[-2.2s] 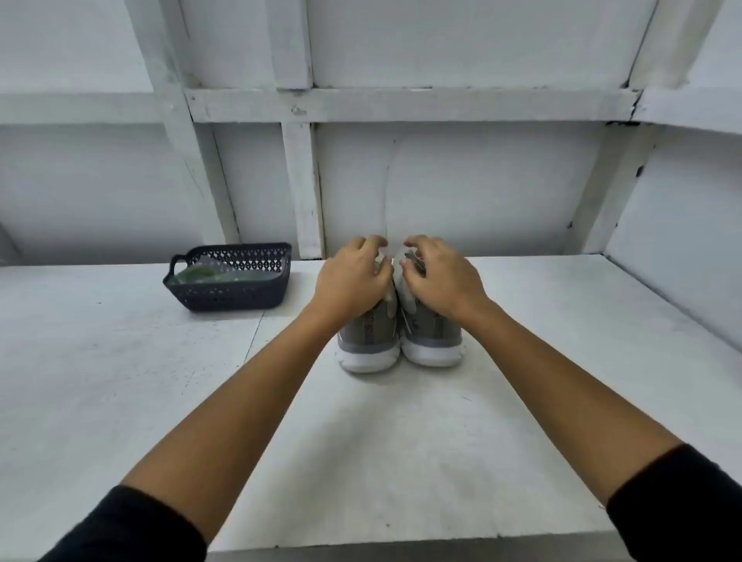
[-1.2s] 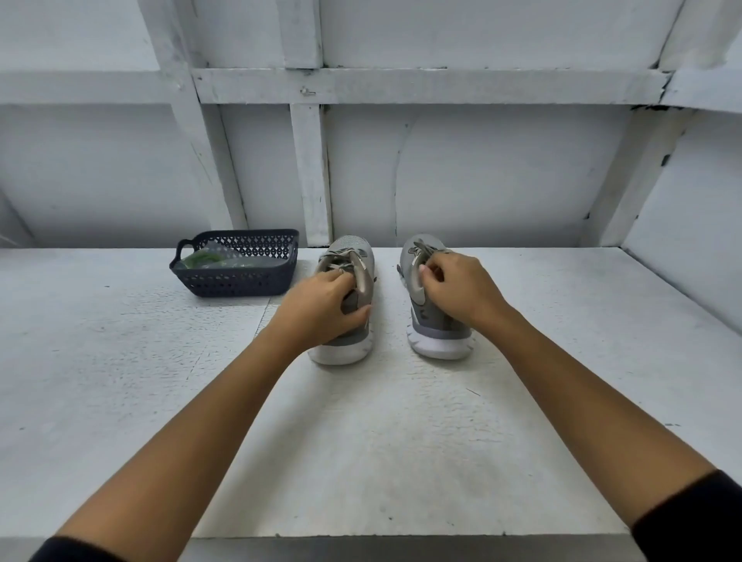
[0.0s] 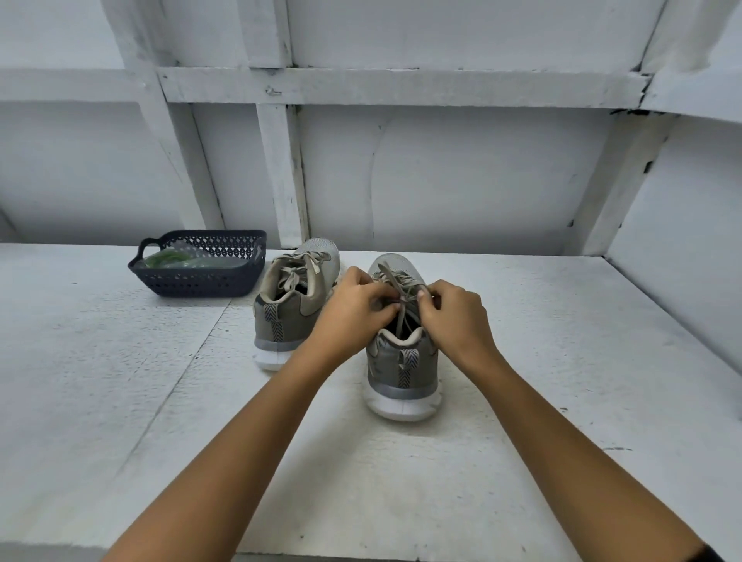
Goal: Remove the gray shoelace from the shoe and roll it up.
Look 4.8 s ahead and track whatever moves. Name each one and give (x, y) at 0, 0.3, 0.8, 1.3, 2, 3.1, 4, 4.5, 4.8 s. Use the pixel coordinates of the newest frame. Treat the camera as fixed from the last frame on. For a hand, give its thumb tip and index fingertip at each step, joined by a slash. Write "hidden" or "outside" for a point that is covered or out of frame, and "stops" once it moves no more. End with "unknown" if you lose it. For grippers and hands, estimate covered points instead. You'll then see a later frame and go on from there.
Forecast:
gray shoelace: (401, 292) (398, 289) (405, 286) (397, 287) (401, 281) (402, 282) (410, 275) (412, 276) (401, 282)
left hand: (397, 302)/(397, 290) (394, 298)/(397, 293) (395, 294)/(396, 292) (396, 299)/(390, 297) (364, 285)/(374, 279) (388, 317)/(396, 305) stops
right hand: (423, 287)/(424, 298) (411, 289)/(407, 274) (464, 222)/(459, 225) (425, 274)/(410, 264) (456, 259)/(454, 267) (430, 263)/(431, 273) (459, 248)/(457, 260) (456, 240)/(449, 259) (422, 287)/(427, 298)

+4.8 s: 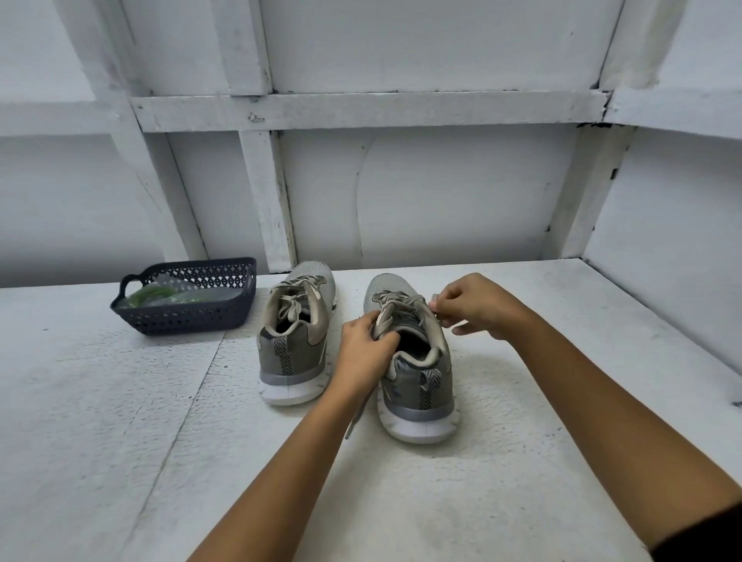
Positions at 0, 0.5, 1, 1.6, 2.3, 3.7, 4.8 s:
gray shoelace: (409, 302) (403, 302) (393, 304) (393, 302) (383, 297) (403, 300) (406, 302)
left hand: (398, 335)/(401, 322) (396, 311)/(391, 309) (377, 286)/(381, 294) (386, 300)/(387, 310) (364, 272)/(369, 282) (377, 292)/(380, 294) (396, 334)/(387, 309)
right hand: (426, 304)/(433, 316) (431, 285)/(437, 305) (419, 307)/(422, 309) (420, 307)/(424, 308) (421, 309)/(423, 310) (429, 294)/(417, 294) (411, 285)/(412, 295)

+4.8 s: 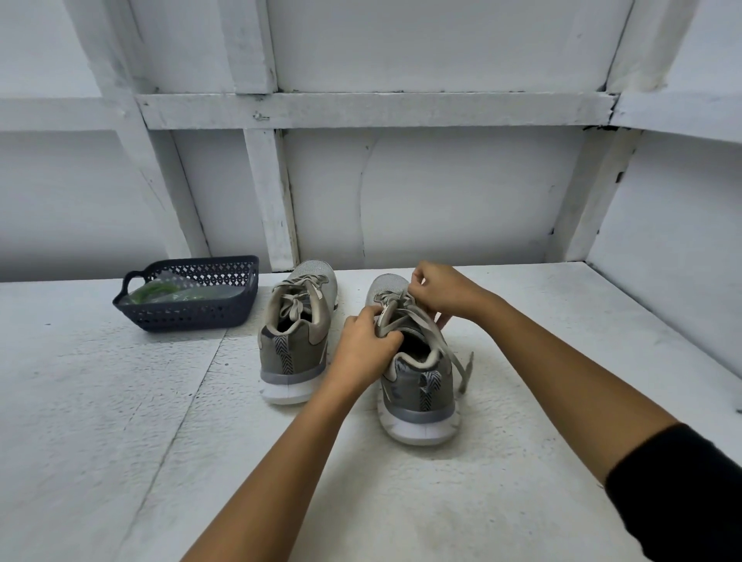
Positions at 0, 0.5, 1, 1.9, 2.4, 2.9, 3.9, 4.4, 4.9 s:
left hand: (398, 335)/(389, 310) (398, 335)/(392, 312) (392, 334)/(386, 310) (392, 334)/(386, 309) (398, 332)/(389, 309) (387, 295)/(391, 300) (386, 283)/(387, 297) (394, 285)/(389, 306) (393, 286)/(391, 302)
right hand: (414, 286)/(415, 296) (428, 272)/(429, 283) (437, 254)/(441, 266) (427, 283)/(430, 296) (428, 288)/(434, 300) (421, 296)/(436, 326) (424, 303)/(434, 317) stops

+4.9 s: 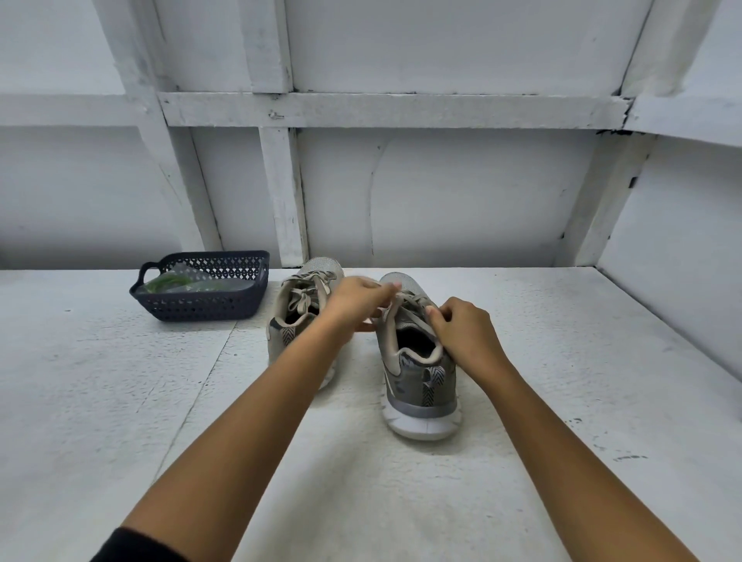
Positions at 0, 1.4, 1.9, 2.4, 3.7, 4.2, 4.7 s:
gray shoelace: (406, 301) (409, 299) (411, 306) (416, 309) (418, 305) (418, 309) (424, 300)
left hand: (399, 283)/(396, 299) (382, 297)/(385, 298) (399, 324)/(391, 303) stops
right hand: (428, 302)/(437, 317) (432, 298)/(429, 303) (418, 302)/(436, 320) (425, 295)/(424, 309) (419, 277)/(429, 298) (421, 273)/(432, 301) (452, 245)/(454, 246)

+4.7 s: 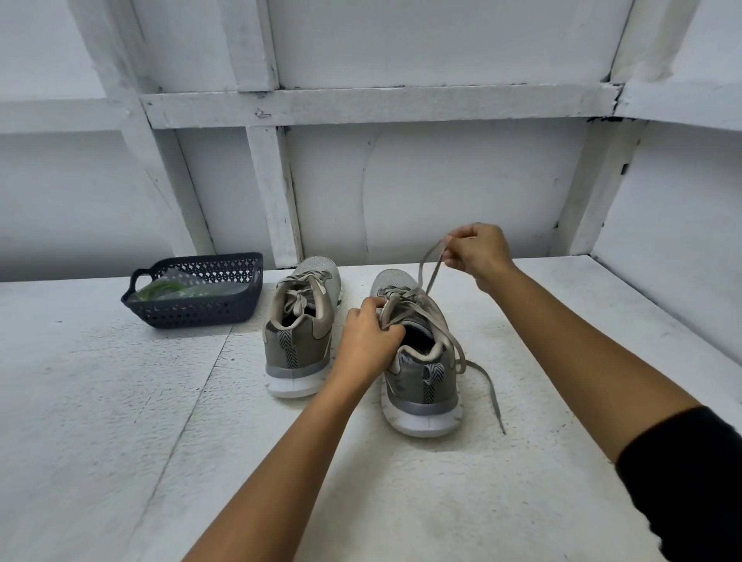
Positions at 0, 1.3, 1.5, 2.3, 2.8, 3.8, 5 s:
gray shoelace: (421, 295) (405, 297) (402, 295) (392, 286) (389, 286) (400, 296) (409, 298)
left hand: (396, 327)/(390, 302) (390, 300)/(393, 298) (383, 287)/(391, 288) (367, 258)/(373, 265) (362, 239)/(367, 248) (382, 281)/(384, 291) (400, 309)/(395, 294)
right hand: (446, 239)/(449, 240) (419, 291)/(426, 303) (420, 293)/(428, 304) (422, 292)/(428, 305) (422, 293)/(428, 304) (421, 293)/(428, 305) (417, 318)/(417, 320)

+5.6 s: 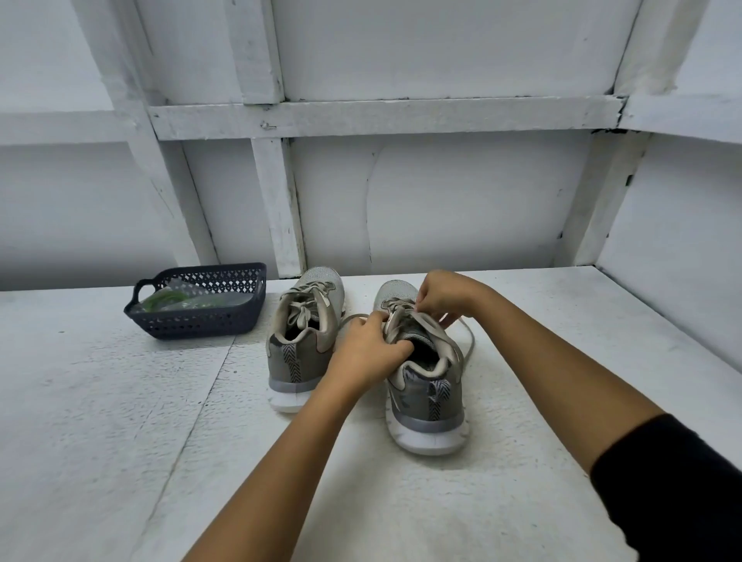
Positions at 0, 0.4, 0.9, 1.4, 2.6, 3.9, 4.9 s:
gray shoelace: (417, 316) (414, 310) (417, 304) (424, 305) (421, 311) (411, 309) (408, 304)
left hand: (412, 342)/(395, 317) (406, 339)/(393, 314) (406, 337)/(391, 312) (405, 336)/(391, 311) (403, 336)/(389, 309) (417, 318)/(394, 313) (389, 282)/(391, 282)
right hand: (419, 314)/(422, 320) (415, 287)/(425, 308) (424, 276)/(428, 287) (428, 261)/(432, 273) (420, 291)/(438, 306) (428, 290)/(434, 313) (429, 310)/(430, 312)

